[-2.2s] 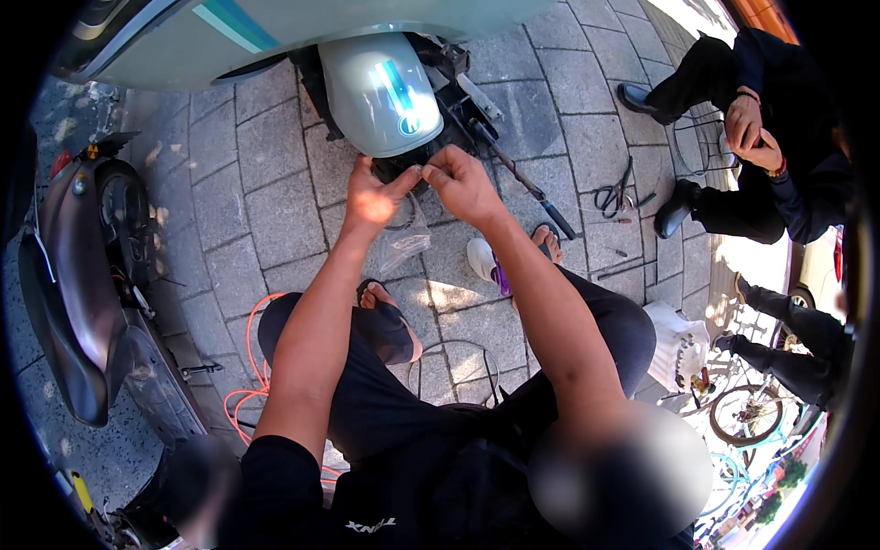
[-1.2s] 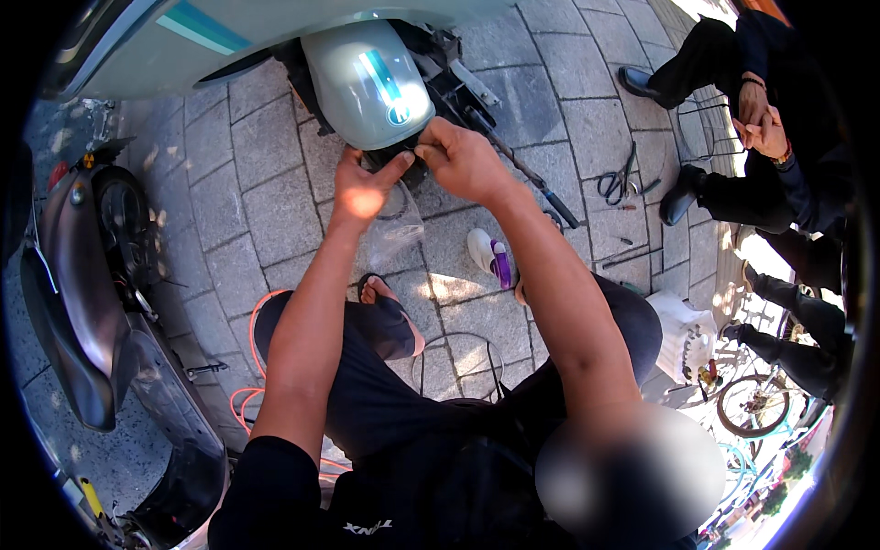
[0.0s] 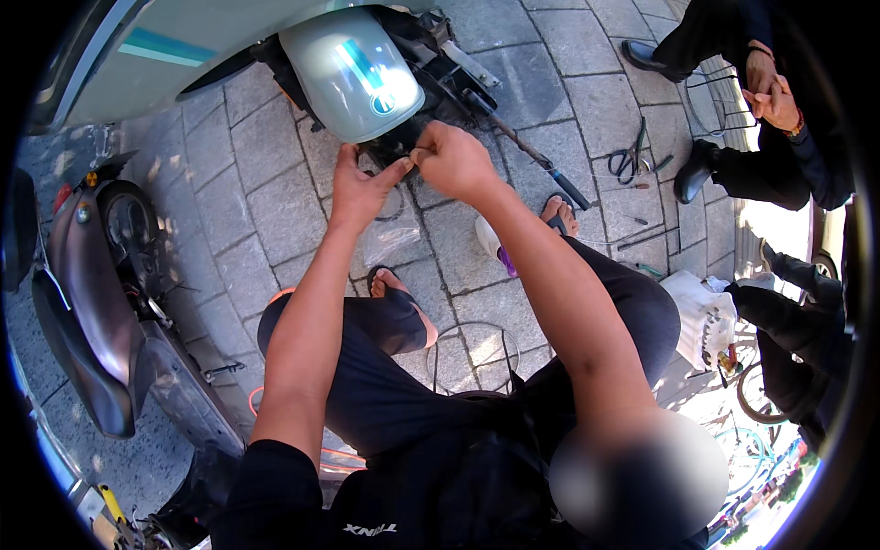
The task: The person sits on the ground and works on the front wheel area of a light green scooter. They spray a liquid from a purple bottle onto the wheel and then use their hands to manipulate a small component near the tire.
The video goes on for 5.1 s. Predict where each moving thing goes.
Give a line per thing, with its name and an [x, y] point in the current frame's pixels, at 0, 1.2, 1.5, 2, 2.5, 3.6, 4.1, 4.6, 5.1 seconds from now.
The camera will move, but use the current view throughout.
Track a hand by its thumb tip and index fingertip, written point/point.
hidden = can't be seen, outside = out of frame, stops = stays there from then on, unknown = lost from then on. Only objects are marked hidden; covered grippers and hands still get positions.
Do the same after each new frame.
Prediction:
left hand: [410, 160]/[378, 135] [407, 151]/[375, 124] [405, 148]/[378, 122] stops
right hand: [417, 155]/[424, 149] [418, 139]/[422, 136] [418, 134]/[421, 124] [416, 132]/[423, 122] [417, 133]/[424, 128] [415, 138]/[425, 130] [416, 138]/[425, 132] [413, 138]/[421, 140] [416, 138]/[423, 133]

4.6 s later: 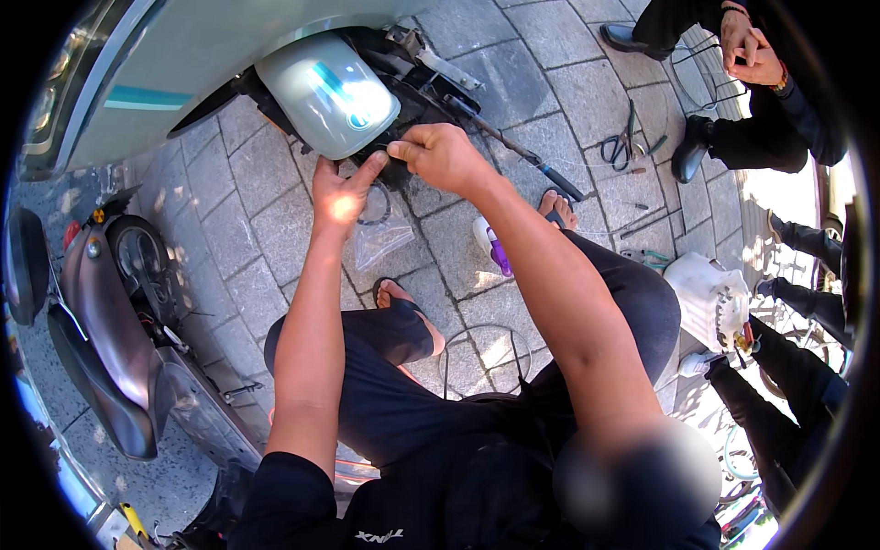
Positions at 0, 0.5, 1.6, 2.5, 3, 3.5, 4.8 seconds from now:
white spray bottle with purple trigger: [491, 242] [491, 242] [479, 231] [464, 225] [485, 237] stops
left hand: [382, 156]/[355, 138] [384, 159]/[363, 143] [392, 154]/[369, 136] [392, 157]/[364, 138] [392, 158]/[366, 135] [393, 159]/[369, 138] [396, 163]/[373, 140]
right hand: [393, 150]/[402, 151] [396, 149]/[405, 144] [464, 242]/[484, 201] [442, 232]/[457, 205] [436, 180]/[453, 148] [401, 144]/[413, 148] [403, 148]/[414, 148]

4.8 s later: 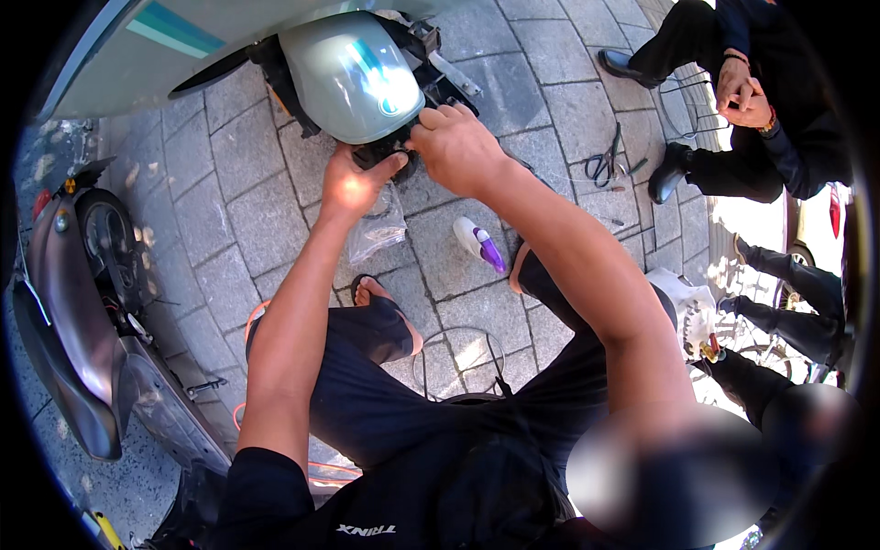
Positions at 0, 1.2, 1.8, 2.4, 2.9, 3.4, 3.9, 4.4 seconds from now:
clear plastic bag with coiled wire: [377, 227] [375, 219] [372, 225] [383, 307] [428, 334] [543, 504] [665, 527] outside
left hand: [405, 158]/[381, 131] [403, 152]/[374, 127] [406, 159]/[377, 131] [417, 229]/[403, 197] [438, 248]/[436, 224] [586, 404]/[567, 396] [708, 493]/[690, 489] [649, 539]/[645, 526]
right hand: [414, 144]/[424, 146] [416, 150]/[425, 146] [409, 167]/[420, 160] [566, 278]/[565, 259] [566, 264]/[570, 243] [583, 517]/[576, 467] [675, 535]/[667, 517] outside

